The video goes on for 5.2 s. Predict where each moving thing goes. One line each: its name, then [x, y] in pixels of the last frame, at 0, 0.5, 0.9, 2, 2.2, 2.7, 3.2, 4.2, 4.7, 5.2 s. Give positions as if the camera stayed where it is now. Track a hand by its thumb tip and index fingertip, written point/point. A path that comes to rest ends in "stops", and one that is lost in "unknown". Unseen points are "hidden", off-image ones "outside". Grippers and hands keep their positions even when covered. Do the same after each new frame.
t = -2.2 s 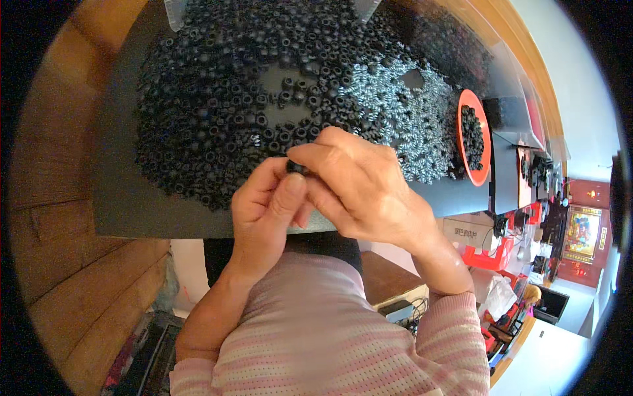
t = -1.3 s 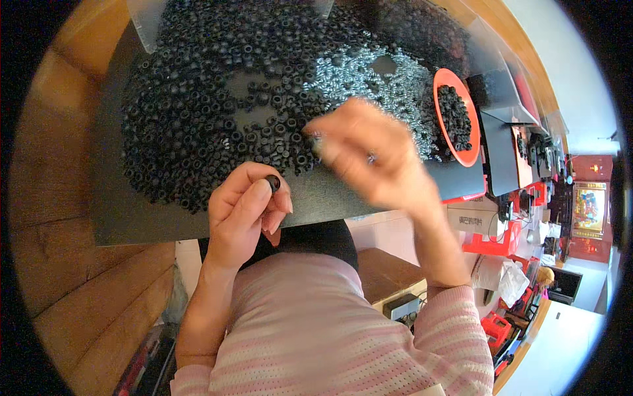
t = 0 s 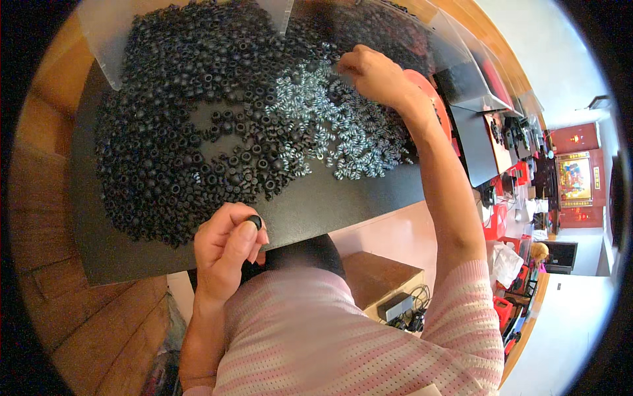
black round plastic bead: [254, 222] [254, 223] [252, 221] [235, 203] [230, 200] [241, 206] [248, 209] [242, 209] [242, 206] [245, 204]
small black plastic plunger: hidden hidden hidden hidden hidden hidden hidden [233, 159] [252, 195] [251, 204]
small metal spring: hidden hidden [336, 70] [225, 194] hidden hidden hidden hidden hidden hidden
left hand: [248, 222]/[258, 226] [249, 223]/[260, 228] [245, 221]/[257, 226] [219, 202]/[242, 200] [213, 200]/[238, 198] [228, 205]/[246, 210] [238, 210]/[255, 212] [231, 208]/[248, 214] [227, 204]/[248, 208] [226, 198]/[250, 203]
right hand: [354, 71]/[342, 65] [365, 73]/[351, 64] [355, 72]/[344, 65] [234, 197]/[229, 189] [242, 211]/[229, 189] [253, 148]/[246, 130] [230, 108]/[223, 99] [242, 167]/[239, 161] [257, 202]/[254, 194] [259, 210]/[253, 197]

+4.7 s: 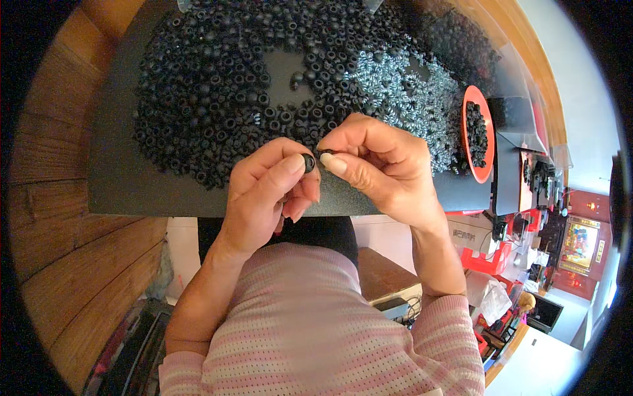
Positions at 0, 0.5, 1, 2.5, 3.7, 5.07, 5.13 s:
black round plastic bead: [307, 162] [309, 161] [317, 164] [321, 168] [327, 184] [451, 150] [446, 155]
small black plastic plunger: [325, 152] [322, 161] [328, 163] [328, 172] hidden hidden hidden
left hand: [292, 155]/[310, 166] [292, 148]/[313, 162] [299, 150]/[318, 167] [308, 155]/[321, 171] [316, 167]/[309, 196] [318, 179]/[307, 207] [317, 175]/[307, 206]
right hand: [330, 161]/[328, 152] [328, 171]/[328, 154] [332, 175]/[337, 160] [330, 181]/[336, 172] [328, 203]/[333, 174] [439, 157]/[452, 142] [434, 161]/[450, 147]

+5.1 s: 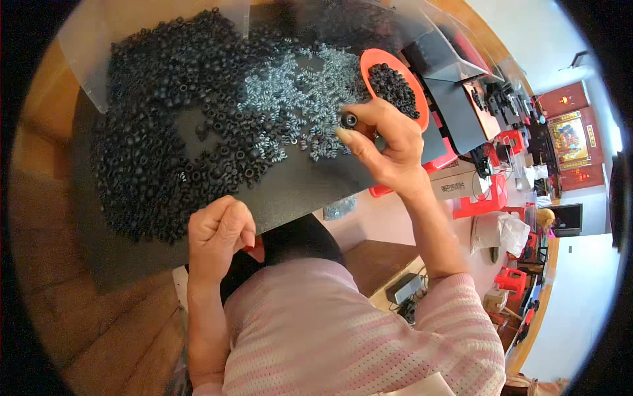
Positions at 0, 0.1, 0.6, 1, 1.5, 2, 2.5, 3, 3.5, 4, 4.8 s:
black round plastic bead: [349, 121] [348, 128] [391, 72] hidden hidden hidden hidden hidden hidden hidden hidden
black round plastic bead: hidden hidden hidden hidden hidden [203, 122] [196, 125] [204, 169] [210, 183] [216, 185] [223, 193]
left hand: [239, 204]/[246, 230] [237, 201]/[246, 229] [232, 198]/[244, 229] [230, 201]/[242, 229] [250, 203]/[254, 232] [253, 206]/[257, 232] [250, 205]/[253, 231] [197, 181]/[215, 173] [200, 185]/[221, 178] [208, 189]/[225, 185] [220, 198]/[229, 191]
right hand: [341, 133]/[346, 113] [340, 139]/[346, 119] [393, 73]/[399, 69] [263, 107]/[257, 89] [208, 111]/[191, 99] [216, 111]/[201, 100] [208, 128]/[206, 117] [224, 174]/[222, 158] [229, 181]/[215, 171] [230, 183]/[232, 175] [227, 189]/[254, 194]

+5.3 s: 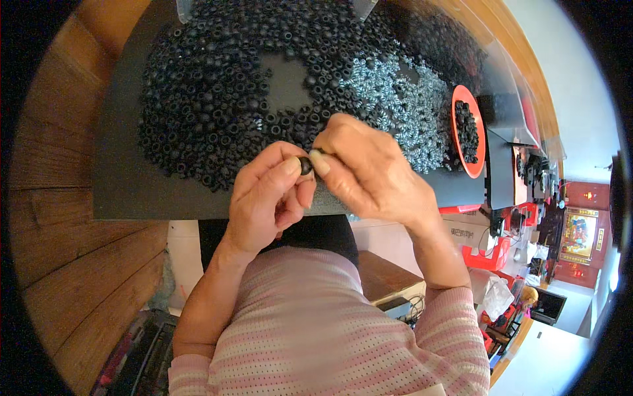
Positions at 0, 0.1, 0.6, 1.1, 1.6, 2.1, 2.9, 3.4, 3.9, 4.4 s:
black round plastic bead: [305, 165] [305, 167] [317, 171] [318, 175] [316, 171] [302, 161] [294, 155] [306, 162] stops
small black plastic plunger: hidden hidden hidden hidden hidden hidden hidden [300, 89] [294, 86] [331, 140]
left hand: [290, 158]/[308, 168] [291, 160]/[306, 168] [307, 172]/[315, 172] [309, 176]/[314, 177] [307, 172]/[313, 172] [288, 158]/[303, 159] [281, 153]/[296, 147] [292, 160]/[307, 163] stops
right hand: [319, 162]/[331, 155] [318, 123]/[325, 115] [392, 83]/[389, 71] [417, 76]/[415, 69] [417, 73]/[410, 64] [323, 157]/[321, 156] [308, 177]/[296, 144] [325, 83]/[319, 73] [306, 89]/[305, 82] [331, 148]/[332, 141]

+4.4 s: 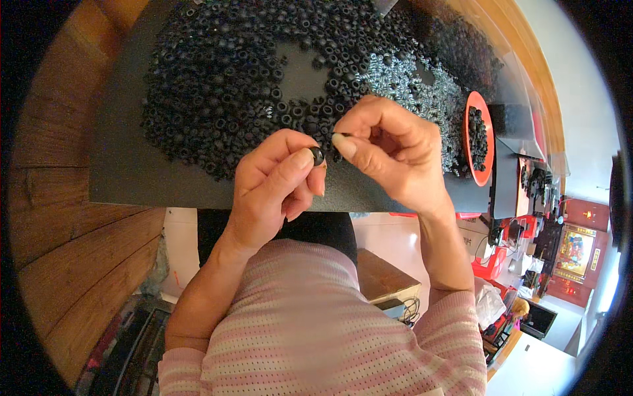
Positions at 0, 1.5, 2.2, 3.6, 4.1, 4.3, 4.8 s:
black round plastic bead: [315, 156] [335, 178] [336, 179] hidden hidden hidden hidden
small black plastic plunger: [345, 135] [341, 187] hidden hidden hidden hidden hidden
left hand: [300, 149]/[316, 157] [324, 163]/[328, 181] [324, 160]/[318, 185] [337, 170]/[335, 191] [344, 175]/[335, 197] [344, 172]/[338, 193] [338, 161]/[334, 186]
right hand: [345, 143]/[347, 136] [340, 196]/[331, 153] [334, 192]/[342, 168] [312, 35]/[308, 24] [316, 63]/[300, 49] [313, 65]/[307, 50] [294, 70]/[301, 58]

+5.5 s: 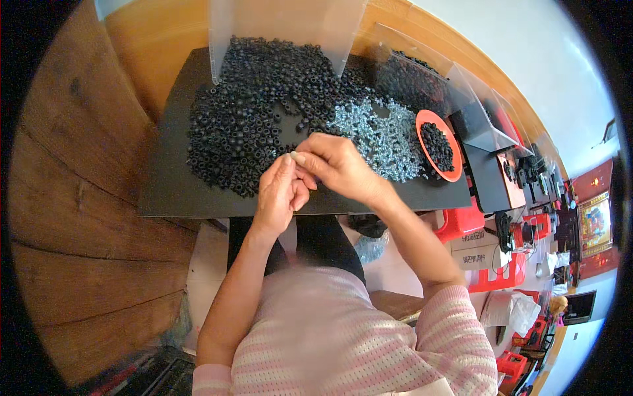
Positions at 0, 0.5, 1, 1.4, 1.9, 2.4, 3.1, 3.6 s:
black round plastic bead: hidden [296, 163] [296, 169] [304, 172] [304, 173] [307, 173] [306, 171] [299, 166]
left hand: [284, 154]/[305, 166] [281, 151]/[301, 165] [287, 159]/[300, 171] [295, 162]/[302, 179] [295, 162]/[305, 179] [297, 163]/[307, 178] [298, 161]/[307, 177] [290, 157]/[302, 174]
right hand: [298, 156]/[300, 152] [301, 171]/[295, 157] [362, 125]/[360, 118] [380, 115]/[375, 110] [384, 109]/[377, 104] [380, 111]/[376, 107] [387, 108]/[385, 105] [351, 127]/[342, 124]

